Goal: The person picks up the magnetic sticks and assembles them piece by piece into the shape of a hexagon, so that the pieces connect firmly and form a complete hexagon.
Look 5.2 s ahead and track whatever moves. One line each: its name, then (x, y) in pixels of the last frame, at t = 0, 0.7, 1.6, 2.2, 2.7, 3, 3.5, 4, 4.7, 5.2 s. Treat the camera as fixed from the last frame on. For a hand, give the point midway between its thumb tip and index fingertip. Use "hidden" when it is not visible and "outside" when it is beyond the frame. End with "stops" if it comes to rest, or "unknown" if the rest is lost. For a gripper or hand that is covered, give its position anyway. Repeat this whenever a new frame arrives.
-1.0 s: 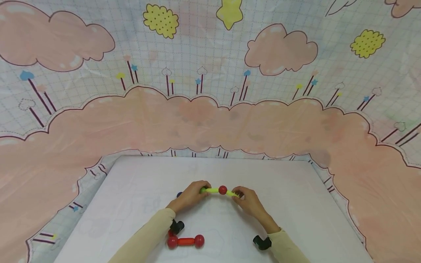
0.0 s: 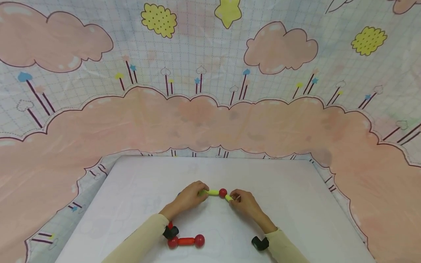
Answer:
yellow-green magnetic stick: (230, 199) (231, 199) (236, 197) (232, 201) (230, 203) (226, 207) (218, 206) (216, 205) stops
chain of magnetic sticks and balls: (172, 224) (182, 197) (192, 181) (197, 173) stops
left hand: (204, 194) (191, 239) (192, 219) (197, 208) (199, 208) (197, 210) (199, 211) (201, 210) (203, 209) (182, 183)
right hand: (226, 200) (226, 200) (231, 196) (228, 197) (224, 199) (221, 204) (214, 205) (213, 205) (213, 203) (218, 196)

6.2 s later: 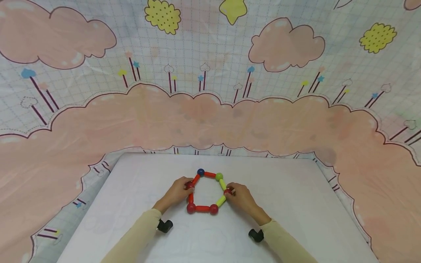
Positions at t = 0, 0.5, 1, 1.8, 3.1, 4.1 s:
yellow-green magnetic stick: (221, 201) (228, 202) (232, 201) stops
chain of magnetic sticks and balls: (201, 173) (204, 175) (206, 175) (207, 175) stops
left hand: (190, 185) (196, 189) (198, 190) (199, 189) (200, 192) (200, 186)
right hand: (221, 191) (225, 188) (229, 188) (228, 186) (229, 190) (230, 190)

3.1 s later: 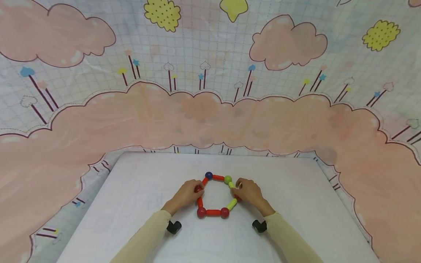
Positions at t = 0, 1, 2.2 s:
left hand: (200, 191) (200, 185) (199, 202)

